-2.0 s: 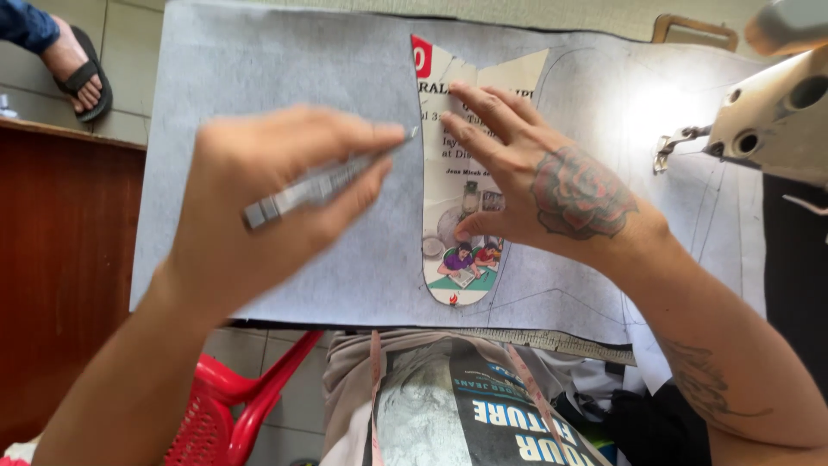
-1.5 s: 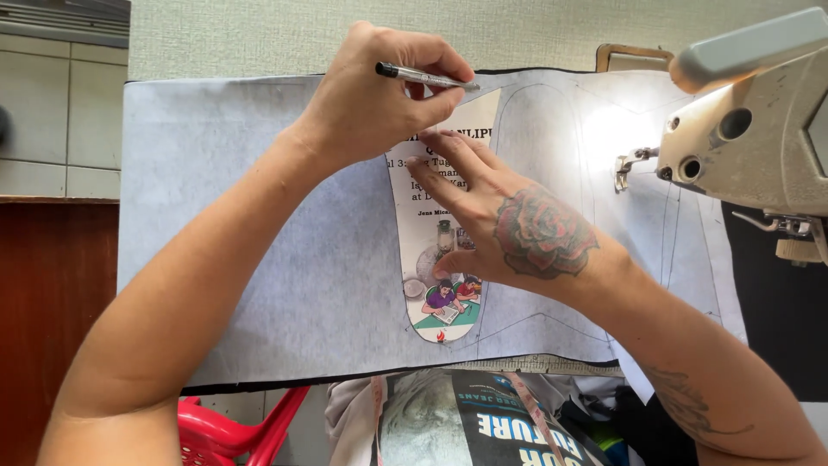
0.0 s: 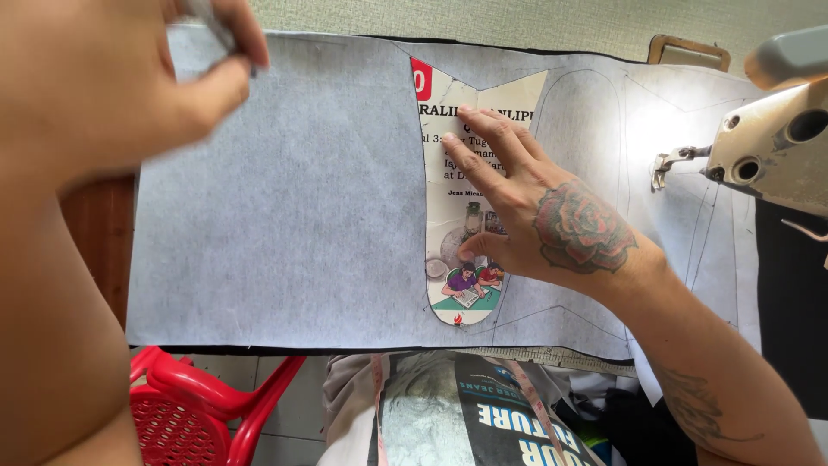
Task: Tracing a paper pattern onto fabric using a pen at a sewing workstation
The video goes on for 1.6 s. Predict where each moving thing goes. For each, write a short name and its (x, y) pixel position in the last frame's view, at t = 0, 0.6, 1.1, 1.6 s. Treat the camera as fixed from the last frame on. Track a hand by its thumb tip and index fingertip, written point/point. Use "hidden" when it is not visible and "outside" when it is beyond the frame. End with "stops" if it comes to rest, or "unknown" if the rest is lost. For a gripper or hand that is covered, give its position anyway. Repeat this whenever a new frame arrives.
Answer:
clear ballpoint pen with black end: (217, 28) (350, 244) (405, 273) (422, 263)
printed paper pattern piece: (466, 194) (556, 144) (541, 195) (591, 229)
left hand: (239, 85)/(258, 95) (347, 225)/(360, 182) (419, 263)/(414, 208) (431, 253)/(426, 213)
right hand: (462, 249)/(449, 142) (538, 194)/(540, 125) (512, 270)/(521, 199) (589, 308)/(601, 229)

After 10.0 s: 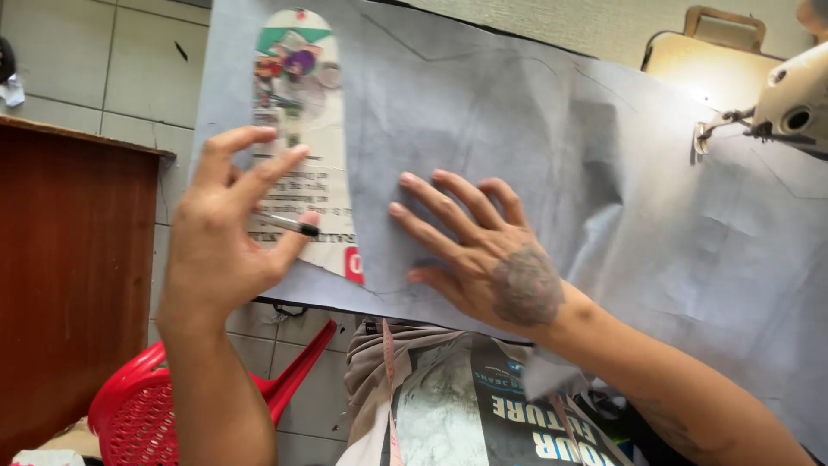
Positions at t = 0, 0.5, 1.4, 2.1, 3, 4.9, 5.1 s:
clear ballpoint pen with black end: (274, 220) (413, 258) (175, 190) (317, 216) (485, 220) hidden (482, 271)
printed paper pattern piece: (304, 153) (391, 178) (193, 131) (316, 140) (307, 145) (308, 150) (314, 159)
large pale grey fabric sheet with black backing: (479, 175) (376, 156) (370, 169) (422, 167) stops
left hand: (315, 221)/(306, 156) (395, 250)/(385, 181) (217, 207)/(192, 136) (343, 216)/(312, 138) (318, 221)/(306, 152) (318, 224)/(311, 146) (324, 227)/(320, 146)
right hand: (407, 277)/(395, 210) (471, 249)/(476, 220) (380, 229)/(386, 194) (309, 233)/(316, 197) (470, 185)/(471, 183) unknown

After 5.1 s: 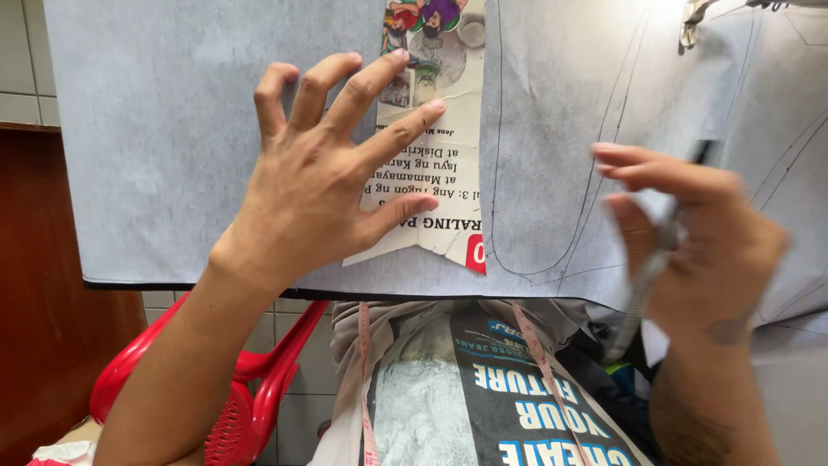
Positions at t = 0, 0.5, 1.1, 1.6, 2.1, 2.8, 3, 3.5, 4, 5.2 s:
clear ballpoint pen with black end: (662, 246) (518, 243) (521, 235) (520, 236) (517, 234) (516, 238) (545, 218) (646, 10) outside outside
printed paper pattern piece: (433, 123) (431, 123) (433, 130) (433, 129) (438, 135) (434, 137) (429, 127) (415, 121) stops
left hand: (446, 203)/(441, 108) (446, 203)/(440, 108) (440, 204)/(434, 108) (444, 207)/(434, 107) (459, 203)/(466, 104) (458, 207)/(460, 106) (451, 172)/(459, 104) (461, 173)/(460, 100) (477, 149)/(444, 70) (464, 145)/(445, 71)
right hand: (619, 192)/(640, 183) (497, 231)/(490, 208) (491, 225)/(491, 198) (493, 224)/(491, 199) (486, 227)/(485, 199) (484, 234)/(481, 195) (542, 218)/(514, 173) outside outside outside

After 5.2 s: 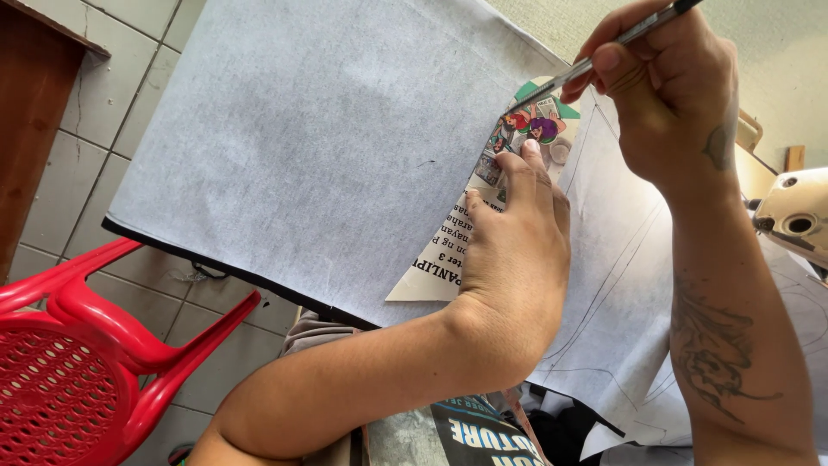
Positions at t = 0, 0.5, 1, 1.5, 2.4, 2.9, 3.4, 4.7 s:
clear ballpoint pen with black end: (598, 60) (636, 45) (682, 84) (656, 173) (561, 416) (554, 441) (532, 419) (609, 229)
printed paper pattern piece: (498, 194) (502, 191) (507, 187) (508, 183) (485, 181) (480, 176) (484, 175) (538, 197)
left hand: (535, 231)/(540, 170) (535, 234)/(540, 168) (538, 234)/(543, 165) (534, 225)/(545, 167) (525, 222)/(535, 179) (526, 226)/(535, 187) (528, 224)/(537, 184) (511, 252)/(569, 168)
right hand: (597, 43)/(599, 49) (661, 15)/(650, 51) (680, 69)/(674, 77) (652, 159)/(651, 166) (551, 409)/(553, 400) (554, 462)/(548, 426) (503, 394)/(502, 369) (537, 263)/(588, 207)

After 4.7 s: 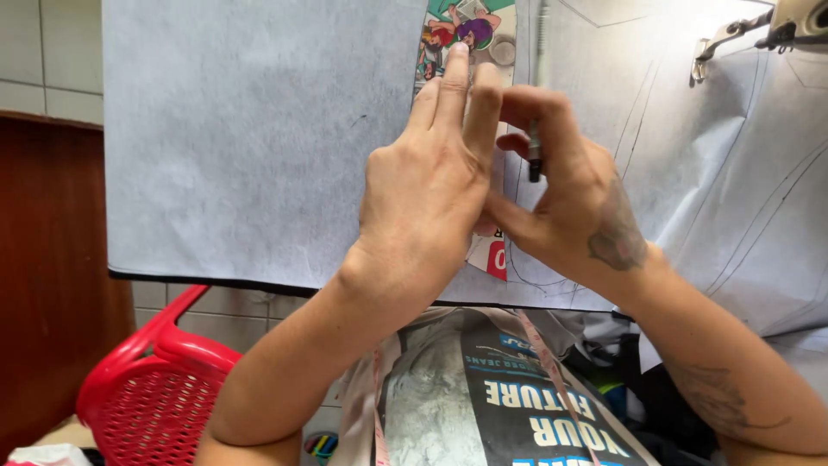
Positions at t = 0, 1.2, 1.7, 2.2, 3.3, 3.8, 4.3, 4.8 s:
clear ballpoint pen with black end: (536, 123) hidden (171, 125) (322, 177) (323, 335) (345, 353) (392, 306) (347, 324)
printed paper pattern piece: (459, 116) (451, 148) (448, 136) (452, 140) (448, 145) stops
right hand: (475, 188)/(500, 106) (444, 207)/(440, 96) (444, 194)/(431, 182) (400, 248)/(432, 177) (401, 242)/(442, 182) (418, 205)/(436, 187) (418, 215)/(435, 181) (416, 217)/(436, 182)

